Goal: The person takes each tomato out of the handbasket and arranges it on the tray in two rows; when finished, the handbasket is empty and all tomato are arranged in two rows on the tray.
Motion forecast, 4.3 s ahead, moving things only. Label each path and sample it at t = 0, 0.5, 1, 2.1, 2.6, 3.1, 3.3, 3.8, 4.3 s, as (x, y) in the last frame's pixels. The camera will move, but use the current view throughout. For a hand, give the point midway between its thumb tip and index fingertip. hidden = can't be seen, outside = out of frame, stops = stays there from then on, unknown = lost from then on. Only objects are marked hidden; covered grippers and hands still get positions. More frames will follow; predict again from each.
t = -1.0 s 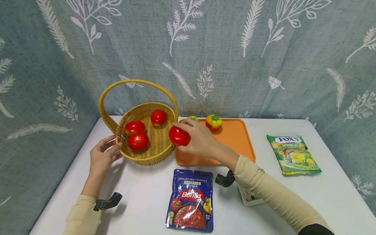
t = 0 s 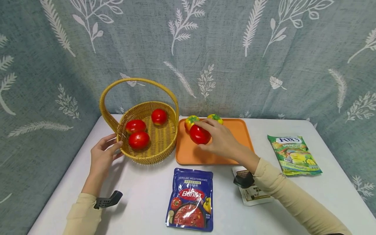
red tomato: (200, 134) (208, 132) (216, 130) (229, 127) (235, 123) (239, 121) (238, 120) (236, 122) (235, 121)
right hand: (192, 134) (201, 132) (208, 131) (222, 128) (229, 124) (232, 121) (232, 120) stops

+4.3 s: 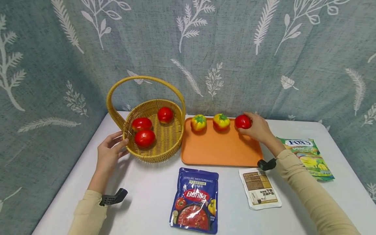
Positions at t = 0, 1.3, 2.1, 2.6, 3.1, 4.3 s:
right hand: (236, 121) (235, 117) (217, 118) (207, 120) (195, 124) (163, 130)

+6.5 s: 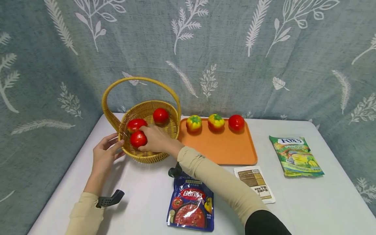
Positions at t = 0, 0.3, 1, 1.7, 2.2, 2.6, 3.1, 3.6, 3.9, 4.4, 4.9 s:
red tomato: (139, 139) (137, 142) (136, 145) (142, 141) (146, 140) (157, 137) (166, 137) (177, 137) (182, 137) (191, 135) (192, 140)
right hand: (135, 138) (134, 141) (132, 144) (136, 140) (140, 138) (151, 136) (160, 136) (171, 136) (176, 137) (185, 134) (186, 138)

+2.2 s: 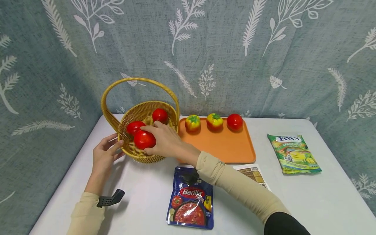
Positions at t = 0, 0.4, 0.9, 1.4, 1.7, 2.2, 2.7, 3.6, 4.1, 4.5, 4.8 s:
red tomato: (145, 140) (156, 136) (164, 135) (174, 136) (179, 136) (188, 133) (189, 138) (186, 140) (185, 140) (182, 143) (182, 143)
right hand: (139, 138) (150, 136) (159, 136) (170, 135) (174, 136) (183, 133) (184, 137) (183, 140) (183, 140) (183, 138) (180, 136)

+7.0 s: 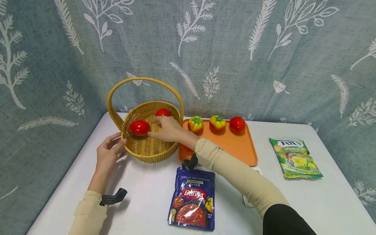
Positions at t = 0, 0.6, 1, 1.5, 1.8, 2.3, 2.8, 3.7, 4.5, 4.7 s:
red tomato: (140, 128) (140, 128) (140, 128) (140, 128) (139, 127) (137, 130) (138, 133) (149, 131) (151, 132) (155, 133)
right hand: (146, 127) (142, 121) (139, 117) (138, 119) (139, 124) (135, 130) (135, 132) (144, 130) (147, 131) (151, 132)

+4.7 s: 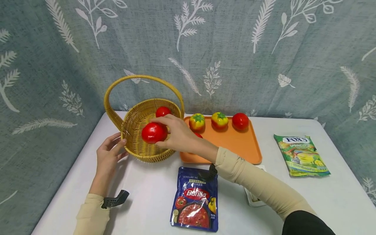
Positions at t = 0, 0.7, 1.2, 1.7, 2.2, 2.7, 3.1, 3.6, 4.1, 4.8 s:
red tomato: (154, 133) (172, 133) (185, 128) (198, 127) (210, 130) (215, 135) (218, 139) (219, 141) stops
right hand: (150, 132) (167, 133) (180, 127) (193, 127) (205, 129) (210, 134) (213, 138) (214, 141) (214, 141) (215, 138)

